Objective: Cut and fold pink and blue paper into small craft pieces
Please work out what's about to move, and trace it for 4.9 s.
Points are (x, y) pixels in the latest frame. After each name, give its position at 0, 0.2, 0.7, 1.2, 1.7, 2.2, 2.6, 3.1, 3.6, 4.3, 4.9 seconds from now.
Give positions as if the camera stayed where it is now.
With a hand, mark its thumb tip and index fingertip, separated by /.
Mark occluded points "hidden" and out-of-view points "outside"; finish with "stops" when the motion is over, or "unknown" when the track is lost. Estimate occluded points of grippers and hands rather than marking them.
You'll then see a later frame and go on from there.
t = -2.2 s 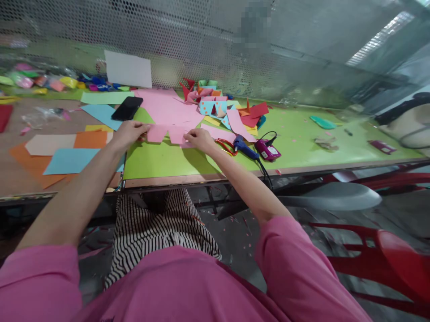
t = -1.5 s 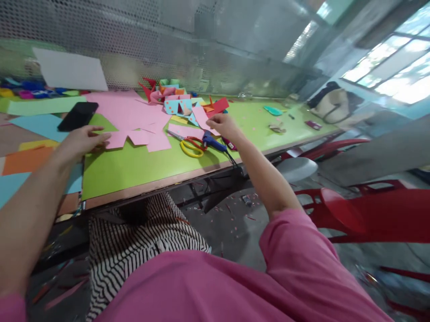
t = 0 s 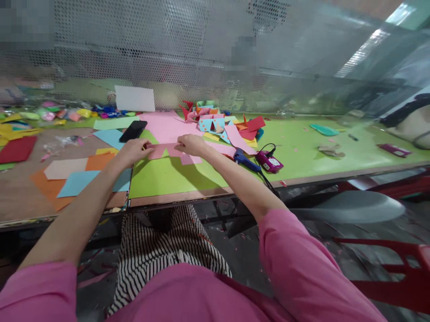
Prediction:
light blue paper sheet: (81, 183) (81, 183) (81, 183) (81, 183) (81, 183) (118, 166) (164, 155) (177, 156) (168, 175) (170, 176) (169, 167)
left hand: (153, 149)/(152, 148) (153, 141)/(153, 139) (151, 154)/(149, 150) (146, 147)/(147, 146) (117, 158)/(116, 156) (107, 160)/(106, 156) (151, 159)/(143, 159) (148, 171)/(147, 170) (157, 192)/(163, 183) (167, 200)/(166, 198) (165, 185)/(164, 189)
right hand: (175, 147)/(178, 146) (173, 145)/(173, 139) (202, 134)/(200, 132) (176, 149)/(178, 148) (177, 147)/(174, 139) (162, 169)/(159, 157) (175, 162)/(179, 157) (193, 147)/(198, 153) (188, 188)/(177, 189) (178, 198)/(177, 196) (177, 183)/(180, 186)

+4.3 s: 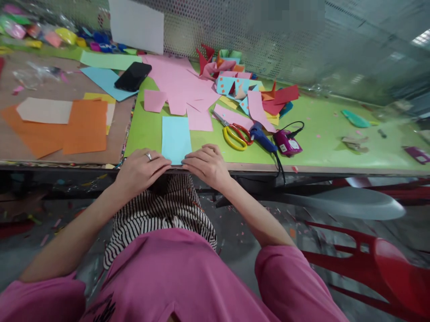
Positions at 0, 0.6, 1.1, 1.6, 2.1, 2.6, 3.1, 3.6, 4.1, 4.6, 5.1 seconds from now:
light blue paper sheet: (176, 140) (176, 128) (176, 129) (177, 128) (177, 129) (177, 129) (176, 128) (179, 133) (172, 127) stops
left hand: (170, 165)/(169, 163) (169, 150)/(167, 153) (167, 146)/(162, 152) (167, 150)/(174, 145) (181, 174)/(183, 154) (182, 176)/(179, 153) (188, 176)/(178, 150) (182, 179)/(178, 154) (186, 173)/(179, 151) (181, 172)/(174, 150) (177, 174)/(171, 152)
right hand: (183, 166)/(181, 163) (183, 149)/(186, 154) (184, 149)/(187, 152) (184, 150)/(186, 152) (189, 150)/(190, 151) (186, 163)/(181, 154) (189, 160)/(184, 150) (189, 154)/(191, 157) (182, 159)/(179, 150) (183, 159)/(180, 150) (192, 157)/(187, 150)

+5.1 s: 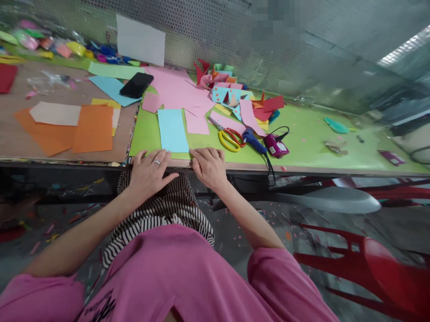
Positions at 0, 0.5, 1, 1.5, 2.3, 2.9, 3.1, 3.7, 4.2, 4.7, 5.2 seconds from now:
light blue paper sheet: (173, 131) (174, 135) (174, 151) (181, 175) (165, 168) (164, 170) (163, 168) (159, 169) (165, 179) (159, 173) (162, 182)
yellow and red handled scissors: (227, 136) (227, 136) (227, 136) (227, 136) (227, 136) (224, 135) (220, 138) (225, 195) (220, 195) (219, 197) (215, 196)
left hand: (177, 173)/(171, 152) (168, 172)/(163, 155) (170, 162)/(168, 163) (171, 151)/(164, 134) (166, 149)/(163, 150) (166, 159)/(164, 135) (162, 158)/(162, 141) (157, 152)/(151, 145) (166, 168)/(165, 155) (156, 159)/(151, 153) (163, 172)/(153, 169)
right hand: (190, 157)/(186, 151) (180, 163)/(179, 154) (187, 159)/(185, 160) (198, 155)/(199, 131) (211, 147)/(211, 138) (228, 141)/(228, 135) (224, 145)/(226, 137) (217, 207)/(213, 198) (222, 206)/(208, 199) (223, 207)/(209, 202) (218, 210)/(207, 205)

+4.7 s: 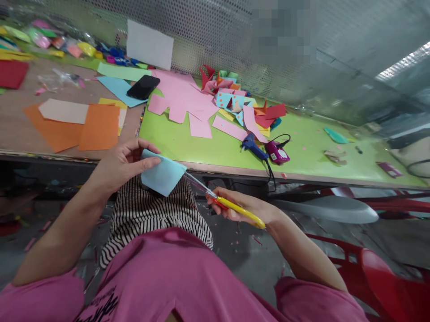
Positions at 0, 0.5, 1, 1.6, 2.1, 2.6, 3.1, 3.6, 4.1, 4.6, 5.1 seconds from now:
light blue paper sheet: (163, 174) (167, 183) (160, 192) (153, 194) (152, 195) (156, 188) (156, 187) (153, 194) (147, 202) (149, 200) (161, 198)
yellow and red handled scissors: (223, 201) (218, 200) (212, 204) (207, 207) (206, 207) (209, 207) (208, 207) (202, 206) (201, 209) stops
left hand: (163, 160)/(157, 154) (168, 174)/(158, 170) (167, 181)/(165, 179) (165, 186)/(159, 186) (163, 186)/(159, 186) (157, 188)/(157, 178) (160, 181)/(157, 178) (163, 185)/(156, 184) (162, 187)/(155, 188) (163, 187)/(160, 185) (165, 190)/(155, 190)
right hand: (226, 212)/(210, 206) (221, 214)/(209, 208) (213, 218)/(206, 212) (214, 223)/(204, 217) (212, 220)/(205, 218) (210, 223)/(208, 216) (209, 224)/(208, 216) (202, 217)/(200, 215) (202, 222)/(198, 218) (207, 230)/(202, 219) (211, 226)/(198, 221)

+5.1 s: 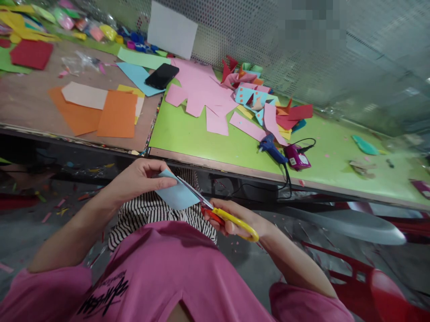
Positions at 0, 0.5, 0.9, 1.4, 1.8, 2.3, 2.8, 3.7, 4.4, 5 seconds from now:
light blue paper sheet: (177, 193) (166, 202) (170, 202) (170, 205) (160, 213) (170, 198) (166, 162) (161, 108) stops
narrow light blue paper strip: hidden hidden hidden hidden hidden hidden hidden (193, 121) (207, 148) (196, 147)
yellow and red handled scissors: (215, 210) (214, 214) (212, 212) (211, 211) (211, 212) (226, 196) (242, 151) (259, 148) stops
right hand: (225, 228)/(208, 219) (220, 235)/(211, 223) (226, 231)/(210, 222) (225, 228)/(209, 220) (227, 234)/(209, 223) (221, 211)/(217, 200) (236, 154)/(247, 153) (219, 142)/(212, 142) (207, 138)/(202, 143) (208, 155)/(209, 160)

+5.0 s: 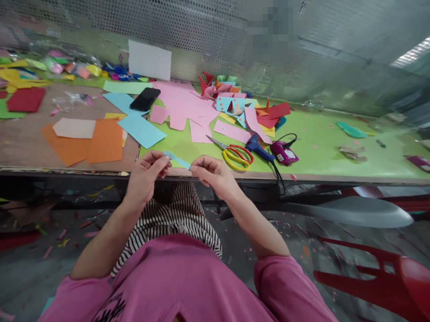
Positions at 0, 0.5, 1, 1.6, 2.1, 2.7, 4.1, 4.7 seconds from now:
narrow light blue paper strip: (177, 160) (175, 158) (175, 160) (171, 159) (174, 158) (178, 171) (171, 157) (179, 174)
yellow and red handled scissors: (232, 153) (232, 153) (232, 153) (226, 152) (239, 157) (209, 159) (200, 160) (206, 156)
left hand: (171, 156)/(166, 160) (179, 164)/(176, 165) (177, 160)/(172, 165) (174, 160)/(167, 165) (171, 165)/(171, 165) (179, 169)/(174, 169) (176, 165)/(168, 170) (171, 174)/(168, 171)
right hand: (188, 166)/(192, 170) (185, 166)/(187, 173) (191, 159)/(186, 172) (221, 157)/(219, 152) (228, 162)/(235, 156) (191, 176)/(201, 166) (178, 172)/(189, 168) (185, 172)/(197, 165)

